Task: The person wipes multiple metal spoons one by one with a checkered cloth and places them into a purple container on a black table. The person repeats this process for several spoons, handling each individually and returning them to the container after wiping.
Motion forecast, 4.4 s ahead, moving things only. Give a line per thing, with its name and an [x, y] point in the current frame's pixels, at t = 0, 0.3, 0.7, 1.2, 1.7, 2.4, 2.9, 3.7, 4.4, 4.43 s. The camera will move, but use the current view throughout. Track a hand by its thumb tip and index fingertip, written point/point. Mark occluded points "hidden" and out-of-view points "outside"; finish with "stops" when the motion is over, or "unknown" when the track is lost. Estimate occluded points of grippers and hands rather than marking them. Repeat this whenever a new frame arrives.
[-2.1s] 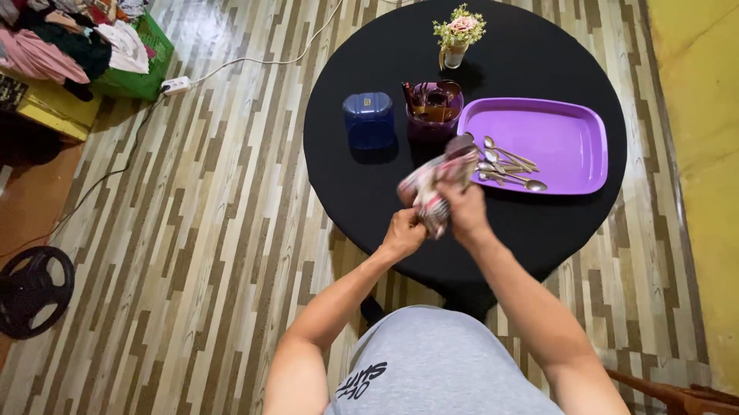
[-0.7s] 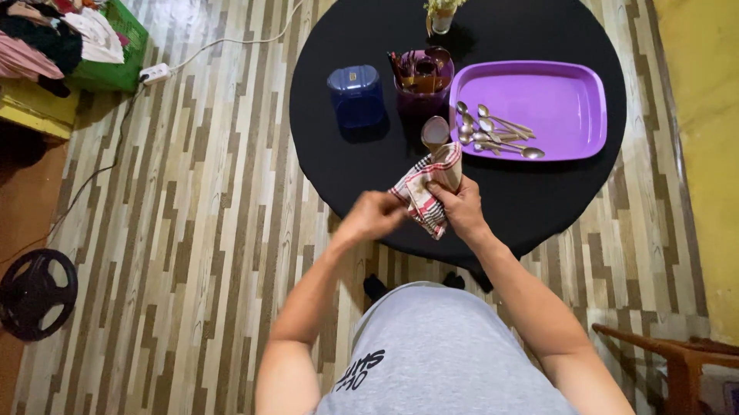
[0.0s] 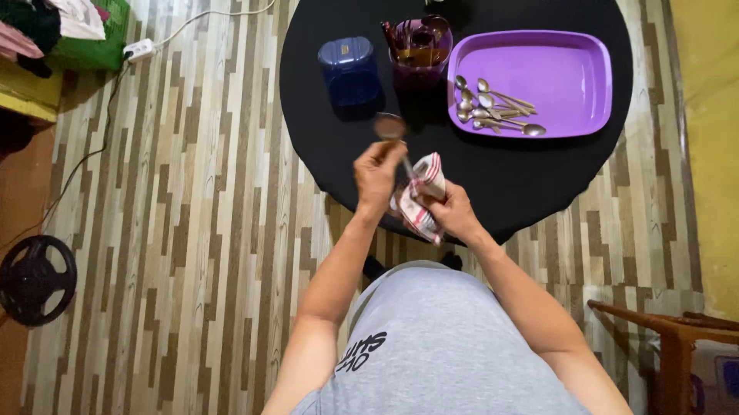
checkered cloth: [421, 196] [456, 162] [450, 164] [442, 161] [444, 173] [433, 181] [446, 169] [442, 171] [434, 178] [439, 172]
large metal spoon: [400, 150] hidden hidden hidden hidden hidden [398, 168] [429, 153] [457, 140] [460, 138]
left hand: [404, 148]/[403, 143] [421, 173]/[425, 174] [424, 191]/[429, 189] [427, 188]/[429, 184] [426, 195]/[428, 193] [408, 198]/[410, 203] [392, 181]/[396, 189] [420, 197]/[427, 197] [423, 204]/[426, 208] [424, 203]/[428, 207]
right hand: [415, 201]/[416, 191] [458, 164]/[461, 156] [452, 157]/[457, 157] [441, 151]/[449, 153] [435, 154]/[441, 156] [429, 191]/[430, 170] [446, 177]/[449, 161] [445, 153]/[450, 151] [433, 157]/[442, 155] [440, 151]/[448, 150]

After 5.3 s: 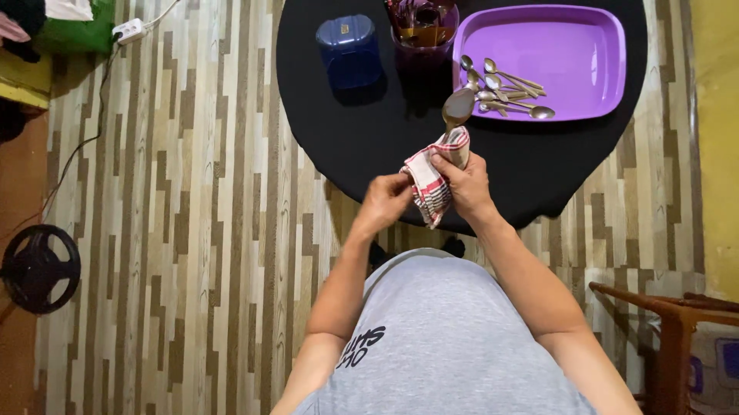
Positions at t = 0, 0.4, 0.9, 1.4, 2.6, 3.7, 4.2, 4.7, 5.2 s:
checkered cloth: [432, 175] [420, 203] [450, 190] [446, 170] [457, 133] [430, 163] [453, 137] [449, 142] [444, 146]
large metal spoon: [450, 127] [408, 155] [385, 155] hidden hidden [449, 138] [473, 102] [466, 112] [462, 110]
left hand: [412, 191]/[416, 192] [415, 164]/[415, 165] [386, 158]/[394, 160] [424, 187]/[430, 194] [442, 154]/[444, 148] [419, 191]/[428, 184] [440, 168]/[442, 167] [433, 175]/[437, 169] [438, 175]/[444, 171]
right hand: [424, 156]/[430, 154] [407, 192]/[411, 182] [470, 167]/[465, 170] [441, 157]/[449, 152] [455, 130]/[455, 115] [431, 149]/[440, 152] [466, 118]/[464, 116] [460, 125]/[459, 123] [445, 131]/[453, 134]

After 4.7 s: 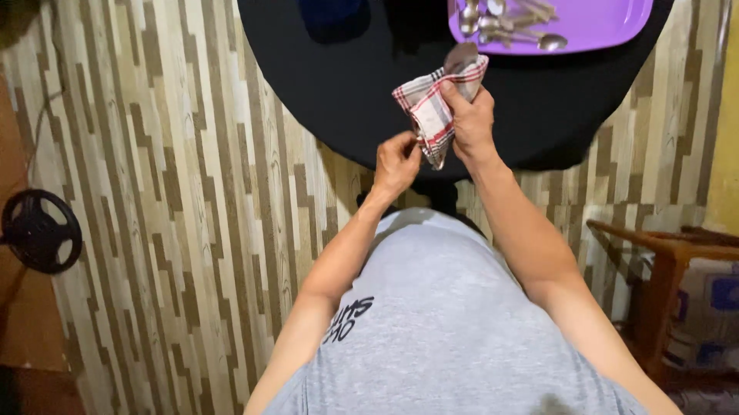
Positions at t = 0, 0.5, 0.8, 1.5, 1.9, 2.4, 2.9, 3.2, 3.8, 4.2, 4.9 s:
checkered cloth: [434, 108] [428, 119] [433, 115] [436, 141] [422, 177] [435, 135] [460, 136] [445, 135] [444, 146] [454, 155] [462, 113]
large metal spoon: [455, 69] [449, 70] [456, 75] [463, 80] [406, 116] [412, 116] [419, 117] [424, 122] [433, 131] [438, 136] [498, 68]
left hand: [417, 148]/[421, 141] [422, 151]/[429, 146] [418, 153]/[424, 153] [410, 161]/[416, 163] [413, 129]/[415, 131] [432, 165]/[438, 156] [409, 140]/[411, 131] [435, 161]/[436, 151] [428, 162]/[434, 171] [420, 156]/[427, 161] [436, 147]/[440, 154]
right hand: [447, 87]/[447, 83] [428, 100]/[439, 103] [436, 95]/[447, 99] [430, 121]/[441, 123] [402, 165]/[405, 152] [430, 138]/[442, 123] [519, 92]/[462, 98] [464, 105]/[454, 112] [438, 132]/[445, 128] [469, 127]/[461, 137] [474, 86]/[485, 87]

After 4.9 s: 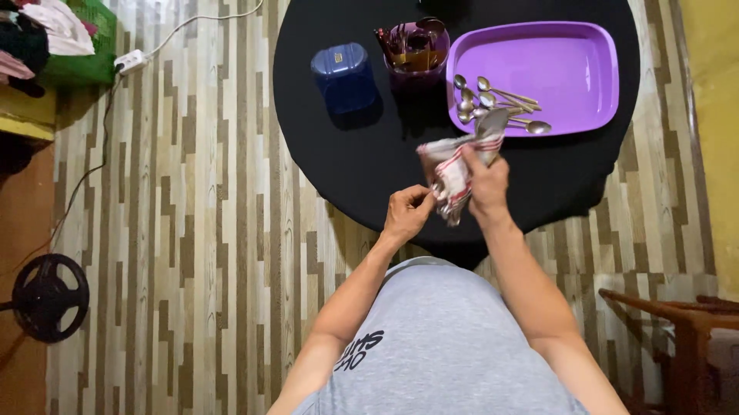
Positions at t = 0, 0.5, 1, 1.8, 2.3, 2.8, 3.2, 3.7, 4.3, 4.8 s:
checkered cloth: [454, 169] [454, 149] [462, 153] [433, 184] [473, 133] [450, 147] [453, 146] [427, 156] [449, 139] [438, 170]
large metal spoon: [479, 136] [482, 102] [476, 101] [420, 128] [430, 117] [432, 118] [434, 119] [436, 120] [471, 96] [445, 110]
left hand: [434, 196]/[437, 201] [443, 174]/[445, 181] [461, 173]/[464, 179] [422, 143]/[421, 136] [422, 136]/[429, 138] [421, 149]/[425, 164] [437, 153]/[446, 164] [427, 149]/[432, 157] [435, 163]/[441, 166] [412, 135]/[414, 134]
right hand: [462, 148]/[470, 150] [466, 132]/[472, 126] [464, 133]/[472, 125] [422, 170]/[425, 160] [505, 108]/[497, 115] [444, 126]/[451, 118] [449, 128]/[457, 119] [430, 131]/[430, 133] [457, 108]/[464, 109] [433, 149]/[436, 145]

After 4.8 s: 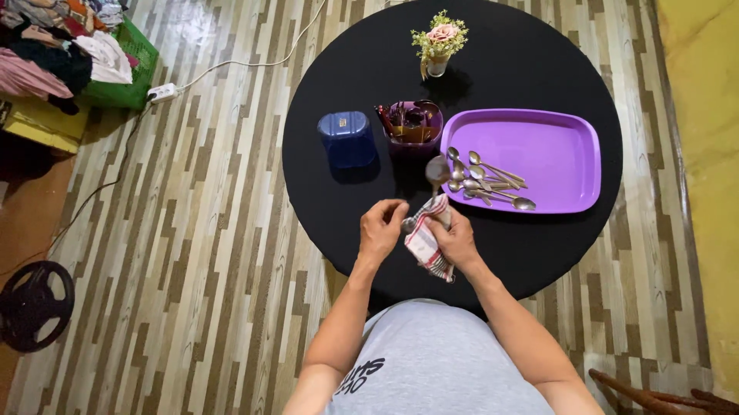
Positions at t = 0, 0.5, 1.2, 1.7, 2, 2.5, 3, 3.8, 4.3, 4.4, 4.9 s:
checkered cloth: [427, 239] [419, 256] [428, 219] [423, 223] [420, 227] [443, 202] [418, 247] stops
large metal spoon: [435, 188] [399, 192] hidden hidden hidden [403, 210] [411, 168] [404, 122] [403, 125] hidden hidden
left hand: [404, 208]/[405, 207] [400, 189]/[405, 191] [411, 228]/[412, 226] [410, 230]/[412, 230] [399, 229]/[400, 231] [396, 223]/[398, 222] [408, 181]/[407, 174] [399, 123]/[408, 113] [398, 126]/[400, 123] [399, 125]/[402, 125] [416, 135]/[416, 117]
right hand: [422, 222]/[425, 218] [412, 248]/[415, 239] [428, 201]/[426, 198] [423, 205]/[421, 202] [420, 212]/[417, 205] [448, 179]/[451, 177] [414, 176]/[416, 162] [414, 114]/[407, 108] [409, 123]/[406, 120] [411, 129]/[405, 122] [437, 152]/[437, 134]

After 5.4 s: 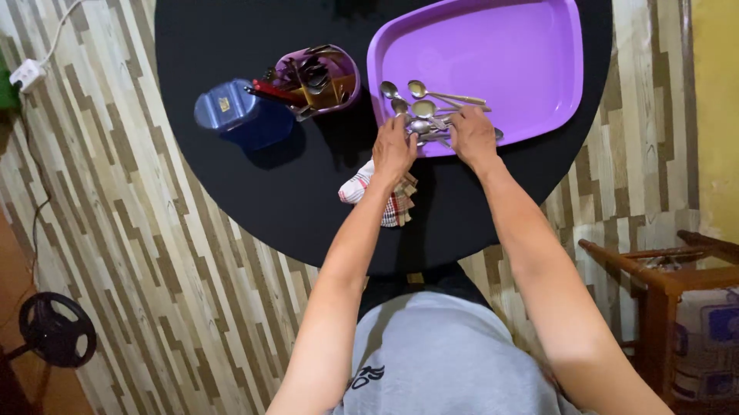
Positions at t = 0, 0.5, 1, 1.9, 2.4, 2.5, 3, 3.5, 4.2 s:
checkered cloth: [379, 194] [379, 194] [379, 194] [360, 192] [348, 215] [350, 210] [356, 203] [346, 221] [330, 253]
small metal spoon: [441, 112] [446, 117] [398, 131] [266, 226] [275, 297] [301, 301] [227, 277] [243, 306] [243, 325]
left hand: [415, 137]/[407, 120] [419, 118]/[418, 115] [395, 166]/[389, 149] [278, 254]/[278, 250] [313, 336]/[268, 326] [317, 331]/[283, 331] [287, 304]/[244, 284] [266, 332]/[252, 346] [234, 367]/[238, 368]
right hand: [451, 127]/[453, 123] [449, 115]/[451, 118] [398, 145]/[391, 141] [346, 229]/[340, 216] [337, 281]/[327, 269] [339, 270]/[327, 262] [367, 251]/[358, 237] [347, 284]/[349, 258] [335, 332]/[316, 312]

